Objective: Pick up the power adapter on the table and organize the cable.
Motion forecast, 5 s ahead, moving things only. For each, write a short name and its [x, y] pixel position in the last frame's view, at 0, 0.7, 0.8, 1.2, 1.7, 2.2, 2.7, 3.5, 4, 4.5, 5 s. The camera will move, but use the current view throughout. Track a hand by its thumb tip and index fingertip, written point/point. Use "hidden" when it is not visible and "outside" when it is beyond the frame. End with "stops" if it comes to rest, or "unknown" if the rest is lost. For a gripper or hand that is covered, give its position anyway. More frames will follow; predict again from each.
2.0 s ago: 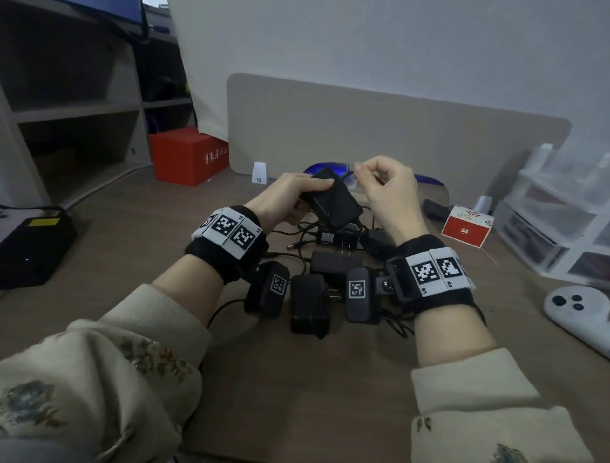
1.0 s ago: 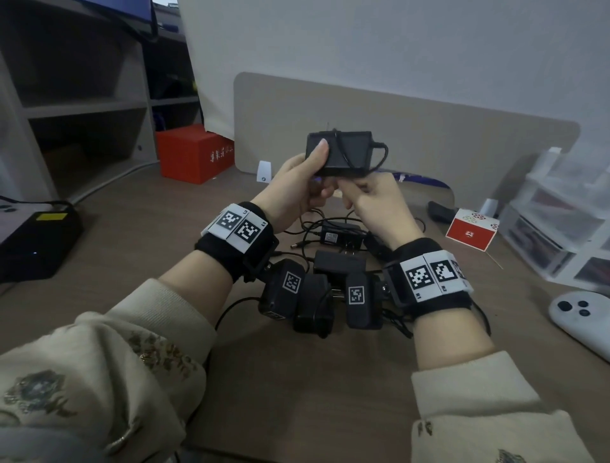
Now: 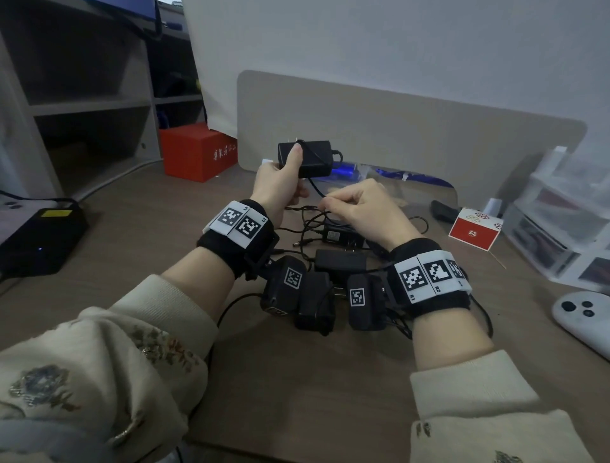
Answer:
black power adapter with cable: [306, 158] [325, 210] [329, 201] [333, 190] [338, 147] [307, 146] [322, 197] [327, 173] [338, 144] [326, 135] [315, 124]
left hand: [298, 145]/[302, 167] [325, 187]/[318, 202] [328, 180]/[321, 195] [327, 171]/[319, 182] [321, 134]/[341, 158] [304, 140]/[298, 148] [327, 170]/[308, 185] [317, 153]/[315, 171] [325, 139]/[335, 158] [314, 132]/[319, 145] [312, 125]/[307, 128]
right hand: [323, 197]/[315, 201] [335, 174]/[346, 191] [340, 168]/[353, 193] [358, 156]/[358, 189] [339, 176]/[330, 195] [329, 182]/[325, 198] [337, 161]/[347, 186] [356, 145]/[347, 179] [337, 187]/[328, 194] [334, 195]/[327, 206] [348, 160]/[333, 168]

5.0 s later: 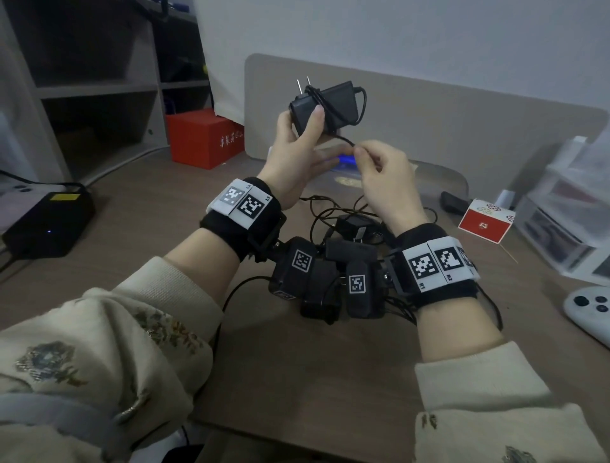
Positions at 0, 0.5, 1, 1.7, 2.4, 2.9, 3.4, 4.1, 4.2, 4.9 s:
black power adapter with cable: [325, 108] [302, 95] [316, 111] [331, 131] [330, 175] [330, 195] [341, 178] [356, 148] [357, 144] [318, 143]
left hand: [322, 109]/[317, 112] [298, 95]/[292, 98] [312, 110]/[302, 112] [328, 126]/[320, 129] [329, 171]/[325, 159] [330, 183]/[331, 193] [337, 163]/[347, 171] [337, 127]/[352, 156] [332, 119]/[353, 157] [315, 129]/[304, 147]
right hand: [358, 146]/[342, 155] [355, 177]/[352, 197] [392, 160]/[397, 128] [348, 164]/[333, 167] [339, 160]/[350, 178] [346, 148]/[351, 177] [371, 132]/[367, 163] [358, 163]/[351, 171] [356, 164]/[346, 177] [328, 166]/[325, 185]

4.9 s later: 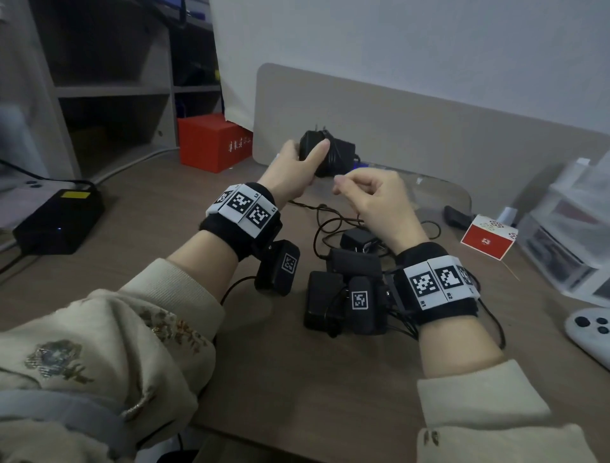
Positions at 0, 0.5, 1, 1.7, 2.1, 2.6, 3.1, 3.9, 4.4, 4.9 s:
black power adapter with cable: [329, 154] [343, 190] [350, 188] [347, 142] [348, 143] [350, 154] [349, 166] [338, 171] [329, 177] [338, 185]
left hand: [326, 140]/[314, 157] [343, 170]/[327, 178] [345, 167]/[338, 183] [331, 148]/[353, 172] [337, 160]/[356, 186] [339, 158]/[340, 127] [365, 170]/[365, 171] [349, 164]/[338, 136] [341, 167]/[333, 151] [345, 171]/[352, 158]
right hand: [337, 177]/[334, 196] [371, 153]/[369, 178] [378, 149]/[366, 176] [363, 153]/[364, 152] [356, 155]/[366, 149] [367, 153]/[361, 164] [372, 158]/[357, 175] [370, 168]/[363, 163] [361, 173]/[352, 163] [359, 176]/[356, 176]

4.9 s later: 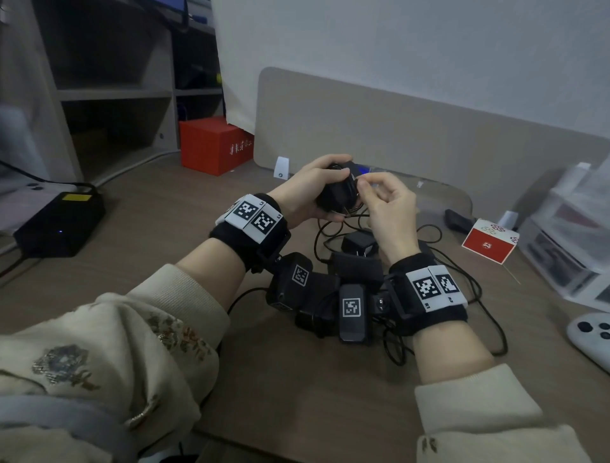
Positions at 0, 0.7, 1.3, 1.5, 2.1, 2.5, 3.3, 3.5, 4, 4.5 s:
black power adapter with cable: [339, 189] [341, 195] [342, 191] [345, 191] [342, 198] [342, 202] [349, 199] stops
left hand: [347, 175]/[354, 162] [343, 170]/[355, 165] [346, 171]/[347, 159] [350, 172]/[348, 158] [350, 175]/[351, 165] [352, 179]/[361, 182] [353, 178]/[365, 178] stops

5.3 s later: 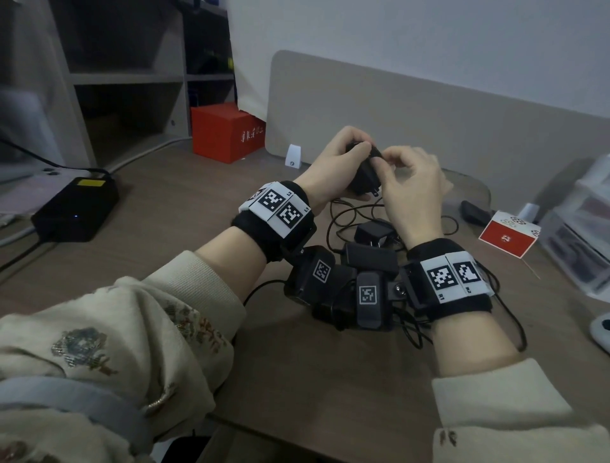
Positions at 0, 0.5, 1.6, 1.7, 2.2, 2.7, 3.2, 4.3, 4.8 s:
black power adapter with cable: [365, 170] [369, 176] [358, 162] [359, 162] [364, 168] [364, 154] [366, 148] [364, 154] [370, 150]
left hand: [365, 147]/[372, 150] [373, 154]/[376, 159] [357, 140]/[365, 141] [358, 140]/[371, 139] [362, 148]/[380, 148] [361, 137]/[378, 139] [369, 135]/[369, 111] [369, 129]/[365, 120] [374, 126]/[367, 111]
right hand: [374, 156]/[373, 160] [388, 161]/[378, 165] [383, 148]/[379, 149] [382, 152]/[380, 152] [386, 157]/[384, 150] [390, 146]/[379, 154] [378, 149]/[386, 168] [374, 141]/[372, 140] [381, 132]/[375, 134]

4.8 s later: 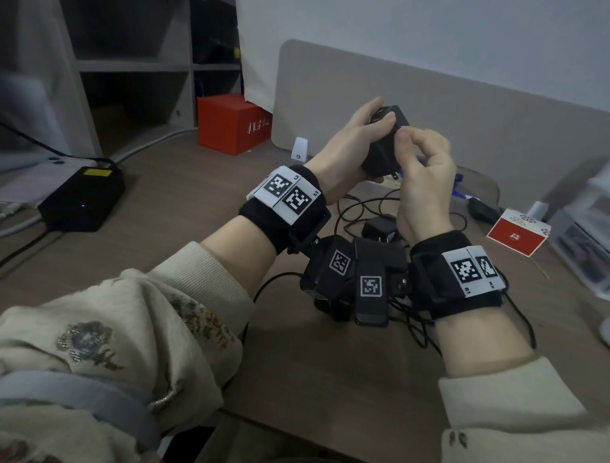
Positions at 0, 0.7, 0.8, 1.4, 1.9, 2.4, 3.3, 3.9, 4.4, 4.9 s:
left hand: [388, 119]/[380, 104] [390, 120]/[383, 103] [389, 120]/[382, 104] [391, 124]/[384, 105] [396, 121]/[371, 95] [383, 126]/[370, 99] [381, 115]/[382, 97] [377, 115]/[373, 100] [382, 116]/[385, 106] [383, 131]/[393, 104]
right hand: [396, 125]/[390, 127] [397, 132]/[421, 123] [397, 131]/[418, 122] [401, 138]/[408, 130] [396, 127]/[405, 166] [393, 135]/[394, 175] [411, 136]/[402, 134] [386, 146]/[384, 137] [396, 142]/[389, 136] [398, 135]/[389, 128]

